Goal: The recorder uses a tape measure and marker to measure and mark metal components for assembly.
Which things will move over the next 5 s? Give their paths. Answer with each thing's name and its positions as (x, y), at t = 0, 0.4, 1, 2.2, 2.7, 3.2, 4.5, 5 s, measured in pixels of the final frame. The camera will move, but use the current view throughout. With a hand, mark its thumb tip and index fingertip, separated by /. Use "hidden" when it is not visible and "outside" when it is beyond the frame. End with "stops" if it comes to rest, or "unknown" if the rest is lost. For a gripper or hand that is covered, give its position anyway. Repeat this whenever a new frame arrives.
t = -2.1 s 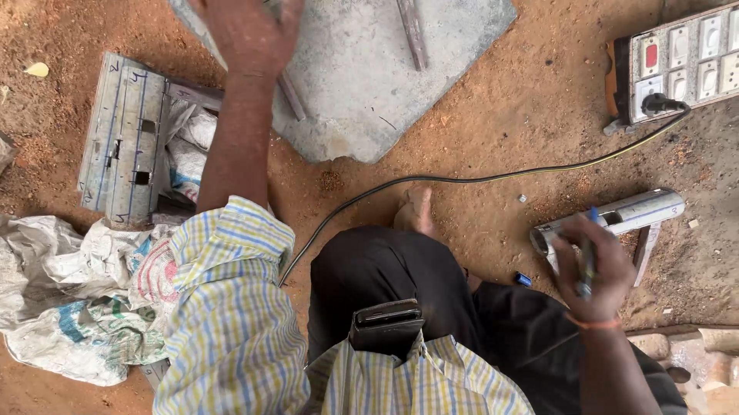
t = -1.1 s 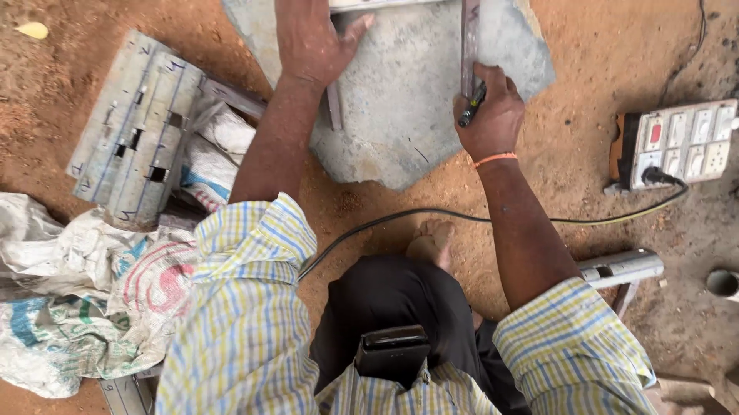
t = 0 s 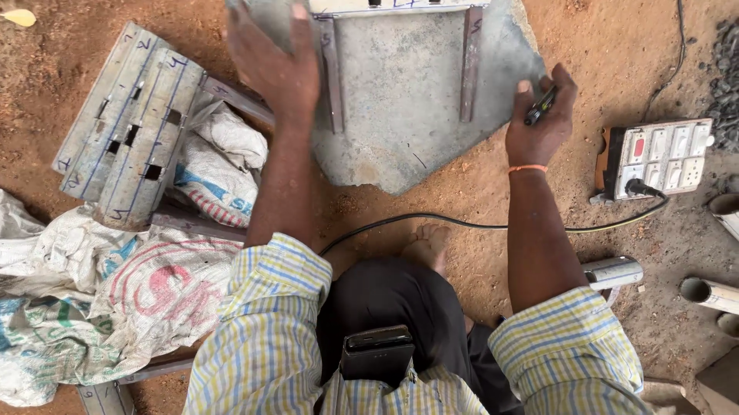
black marker with blue tip: (540, 106) (542, 80) (577, 74) (506, 78) (509, 81) (377, 127) (516, 121) (515, 126)
slotted metal pipe with legs, marked 5: (398, 5) (398, 5) (398, 5) hidden outside outside outside outside
grey stone slab: (398, 75) (391, 67) (416, 72) (428, 49) stops
left hand: (301, 18)/(235, 7) (292, 17)/(231, 7) (308, 5)/outside (385, 36)/(326, 0) (383, 22)/outside outside unknown
right hand: (518, 87)/(553, 69) (528, 61)/(560, 46) (560, 53)/(588, 45) (481, 73)/(496, 59) (482, 81)/(501, 63) (360, 122)/(369, 98) (498, 120)/(524, 93) (501, 114)/(523, 99)

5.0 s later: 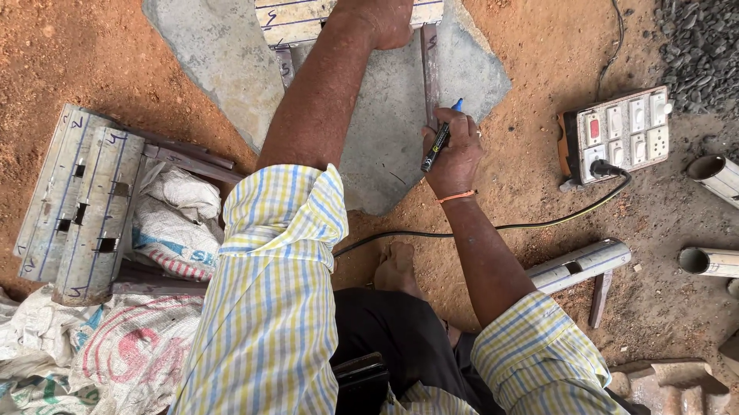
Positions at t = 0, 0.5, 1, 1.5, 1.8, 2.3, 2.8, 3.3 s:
black marker with blue tip: (440, 139) (480, 173) (510, 333) (522, 327) (523, 325) (510, 339) (510, 342) (526, 331)
slotted metal pipe with legs, marked 5: (349, 16) (331, 22) (331, 22) outside (291, 38) (98, 236) (96, 232) (105, 267)
right hand: (426, 130)/(439, 113) (449, 160)/(472, 142) (490, 314)/(505, 304) (498, 311)/(512, 297) (499, 310)/(515, 296) (491, 325)/(506, 312) (490, 329)/(504, 317) (507, 324)/(515, 311)

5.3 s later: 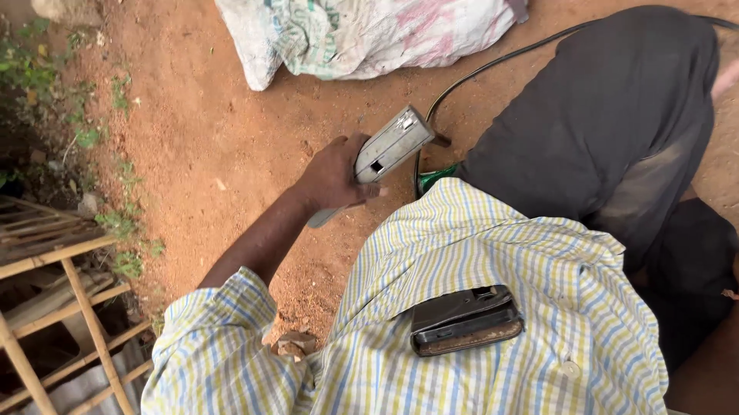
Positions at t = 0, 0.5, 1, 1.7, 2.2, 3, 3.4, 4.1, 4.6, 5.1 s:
slotted metal pipe with legs, marked 6: (372, 164) (370, 121) (369, 77) outside outside outside outside outside outside outside
left hand: (381, 193)/(371, 140) (374, 154)/(368, 98) (386, 113)/(384, 52) outside outside outside outside outside outside outside

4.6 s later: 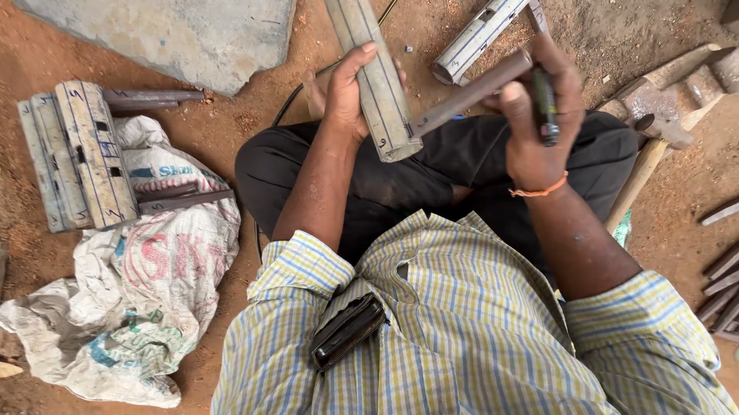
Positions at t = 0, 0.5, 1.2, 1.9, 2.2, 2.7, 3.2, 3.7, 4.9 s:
black marker with blue tip: (544, 101) (540, 174) (652, 79) outside outside outside outside (737, 129) (560, 196)
slotted metal pipe with legs, marked 6: (372, 71) (411, 100) (356, 90) (427, 127) (427, 129) (425, 128) (422, 130) (419, 128) (410, 106)
left hand: (364, 46)/(386, 49) (430, 88)/(414, 70) (383, 129)/(358, 83) (443, 164)/(431, 99) (441, 168)/(427, 102) (443, 168)/(433, 98) (441, 169)/(428, 98) (442, 167)/(437, 106) (399, 77)/(411, 89)
right hand: (509, 88)/(536, 45) (516, 175)/(518, 133) (606, 68)/(624, 26) (665, 152)/(675, 127) (649, 150)/(657, 129) (648, 153)/(654, 130) (656, 151)/(656, 137) (658, 141)/(660, 127) (526, 153)/(556, 164)

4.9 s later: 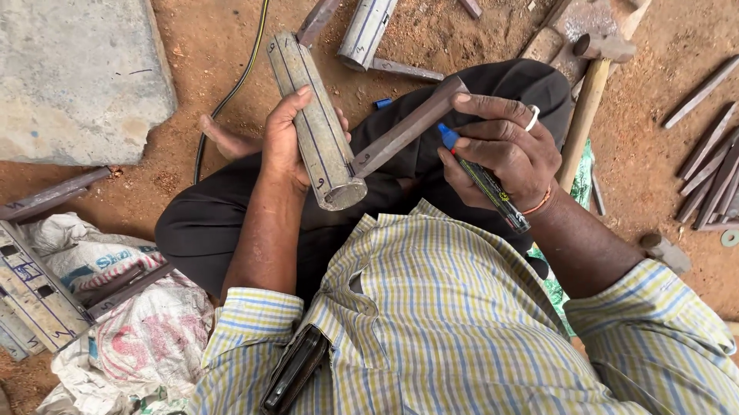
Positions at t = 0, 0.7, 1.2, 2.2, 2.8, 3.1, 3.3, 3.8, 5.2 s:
black marker with blue tip: (484, 180) (485, 174) (483, 167) (438, 71) (420, 80) (403, 127) (476, 98) (494, 59) (433, 141)
slotted metal pipe with legs, marked 6: (315, 121) (335, 119) (335, 118) outside outside outside outside hidden outside
slotted metal pipe with leg, marked 3: (368, 29) (368, 29) (368, 29) (368, 29) (368, 29) (368, 29) (368, 29) (368, 29) (350, 107)
left hand: (303, 89)/(325, 94) (309, 87)/(328, 92) (305, 86)/(328, 91) (61, 363)/(47, 332) outside (155, 411)/(126, 398) (163, 393)/(142, 382) (161, 304)/(111, 275) (367, 96)/(357, 95)
right hand: (441, 141)/(469, 148) (436, 140)/(466, 143) (437, 135)/(466, 137) (435, 83)/(436, 77) (413, 95)/(411, 90) (387, 138)/(393, 128) (436, 95)/(440, 74) (469, 61)/(466, 54) (416, 146)/(397, 119)

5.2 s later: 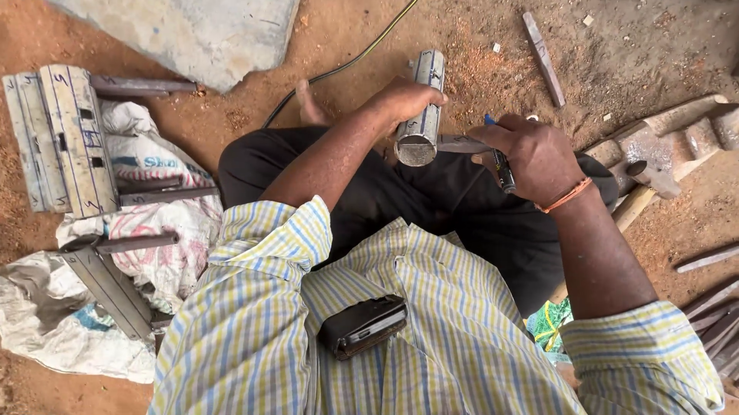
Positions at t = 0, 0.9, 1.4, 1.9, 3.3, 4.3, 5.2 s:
black marker with blue tip: (500, 159) (507, 122) (626, 75) (596, 147) (691, 130) (611, 184) (580, 146)
slotted metal pipe with leg, marked 3: (421, 107) (415, 107) (409, 89) (419, 98) (407, 87) (405, 86) (418, 109)
left hand: (444, 102)/(430, 99) (459, 64)/(415, 77) (448, 112)/(449, 87) (455, 107)/(449, 93) (445, 109)/(448, 83) (430, 110)/(431, 82) (458, 124)/(452, 101)
right hand: (482, 158)/(475, 128) (481, 122)/(473, 93) (571, 66)/(581, 20) (550, 135)/(560, 116) (649, 108)/(650, 99) (563, 160)/(592, 146) (536, 133)/(551, 124)

